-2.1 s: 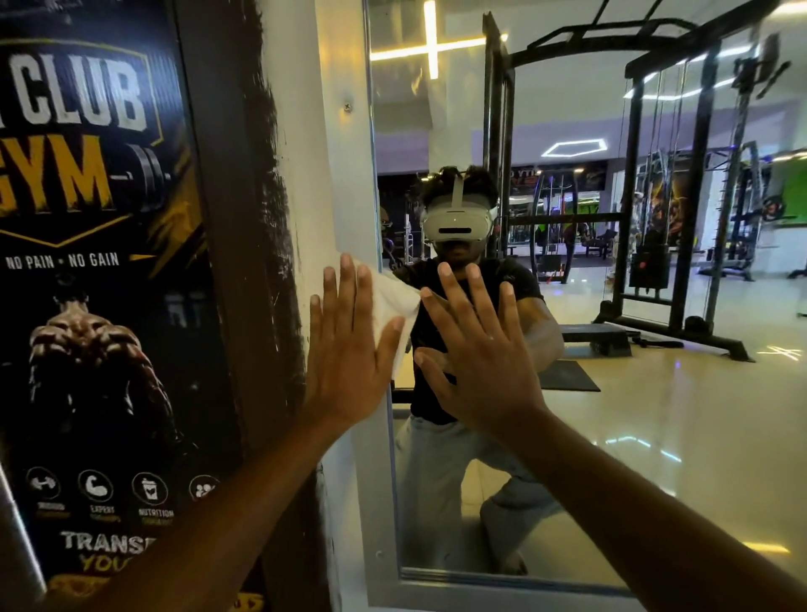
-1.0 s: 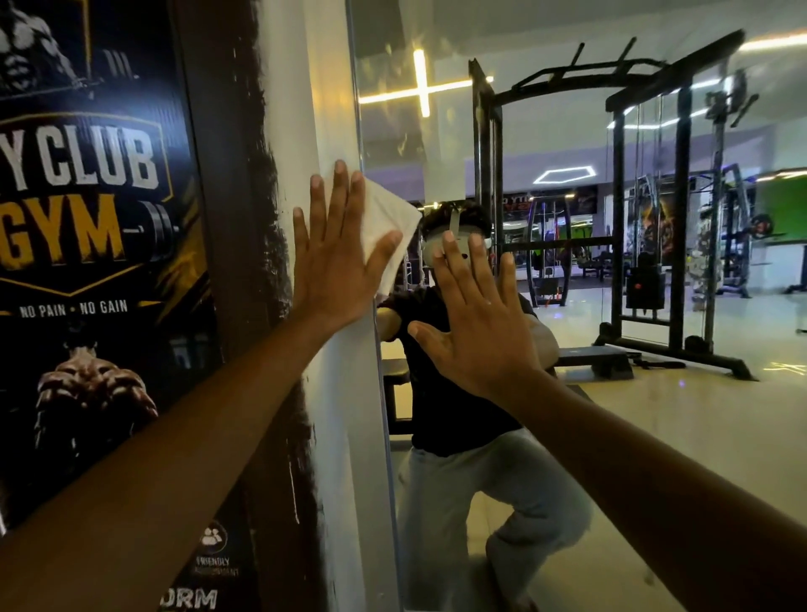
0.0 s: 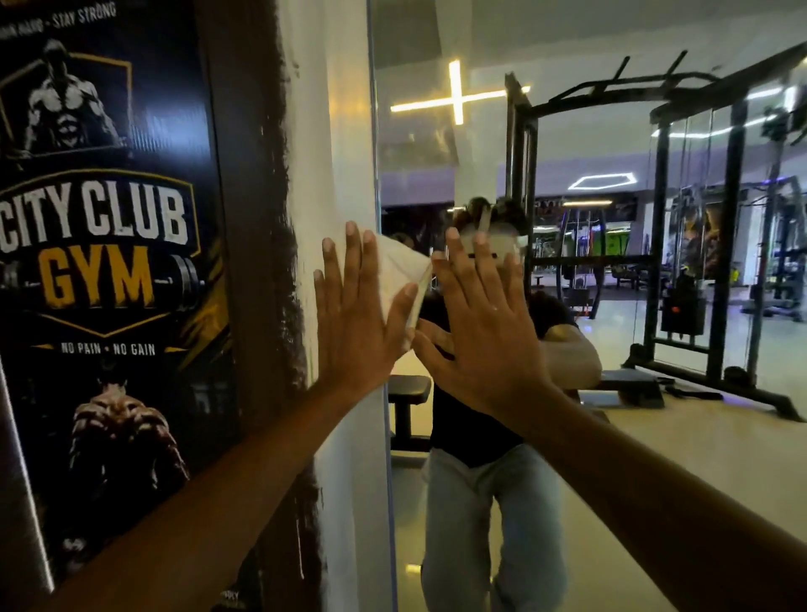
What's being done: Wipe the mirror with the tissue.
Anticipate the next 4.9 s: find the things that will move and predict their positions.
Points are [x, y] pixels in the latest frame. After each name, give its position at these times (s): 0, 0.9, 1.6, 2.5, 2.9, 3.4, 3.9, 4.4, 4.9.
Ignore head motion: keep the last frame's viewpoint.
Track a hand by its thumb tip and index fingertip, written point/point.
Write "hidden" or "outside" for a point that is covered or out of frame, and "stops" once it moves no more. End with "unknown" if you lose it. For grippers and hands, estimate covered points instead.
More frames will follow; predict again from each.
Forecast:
white folded tissue: [393, 280] [379, 107] outside outside outside outside outside outside outside
left hand: [405, 283]/[360, 234] [390, 114]/[344, 70] outside outside outside outside outside outside outside
right hand: [418, 323]/[447, 250] [412, 166]/[439, 74] [428, 88]/[438, 18] outside outside outside outside outside outside

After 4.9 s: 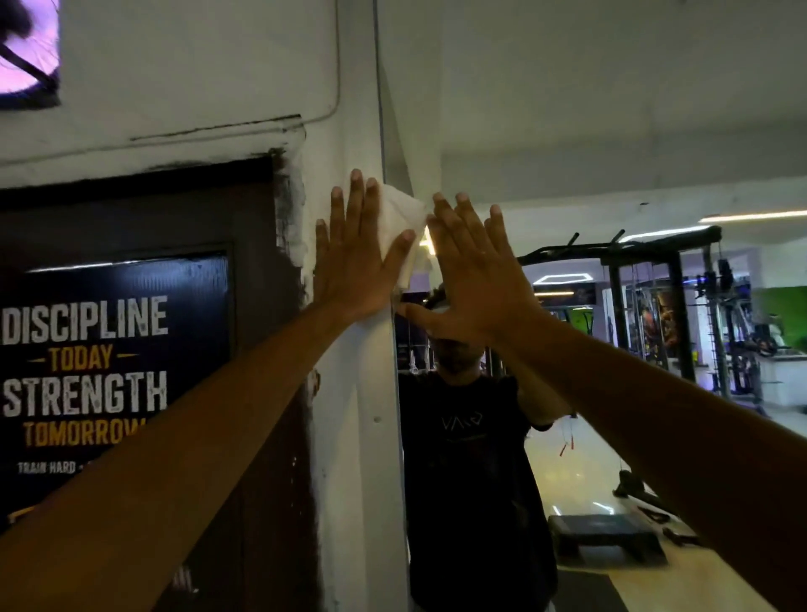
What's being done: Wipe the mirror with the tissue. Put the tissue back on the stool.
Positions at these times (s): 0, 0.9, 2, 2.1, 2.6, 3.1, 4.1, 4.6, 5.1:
white folded tissue: [392, 230] [392, 183] [386, 152] [388, 165] [385, 130] [385, 81] [383, 97] [388, 173] [377, 360]
left hand: [407, 231]/[365, 180] [397, 181]/[370, 130] [389, 154]/[357, 105] [392, 169]/[359, 120] [392, 130]/[359, 82] [388, 85]/[357, 36] [390, 105]/[363, 56] [390, 175]/[367, 129] [375, 344]/[384, 327]
right hand: [399, 302]/[432, 209] [409, 295]/[438, 209] [411, 260]/[437, 196] [419, 226]/[446, 169] [412, 156]/[435, 107] [415, 160]/[436, 109] [416, 163]/[437, 110] [403, 279]/[426, 224] [386, 392]/[415, 340]

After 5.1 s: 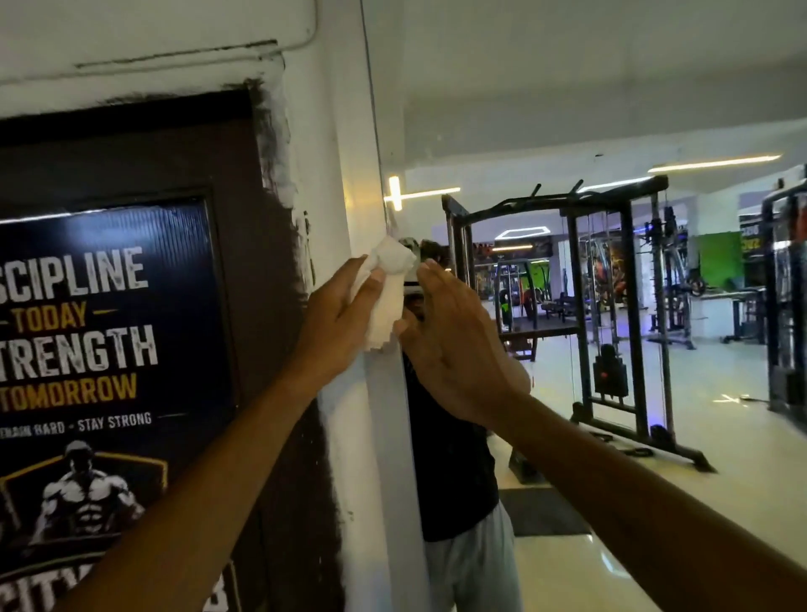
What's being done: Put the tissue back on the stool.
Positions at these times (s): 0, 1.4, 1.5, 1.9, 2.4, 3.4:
white folded tissue: [382, 290] outside outside hidden hidden hidden
left hand: [380, 273]/[386, 259] outside outside unknown
right hand: [399, 314]/[418, 268] outside outside unknown

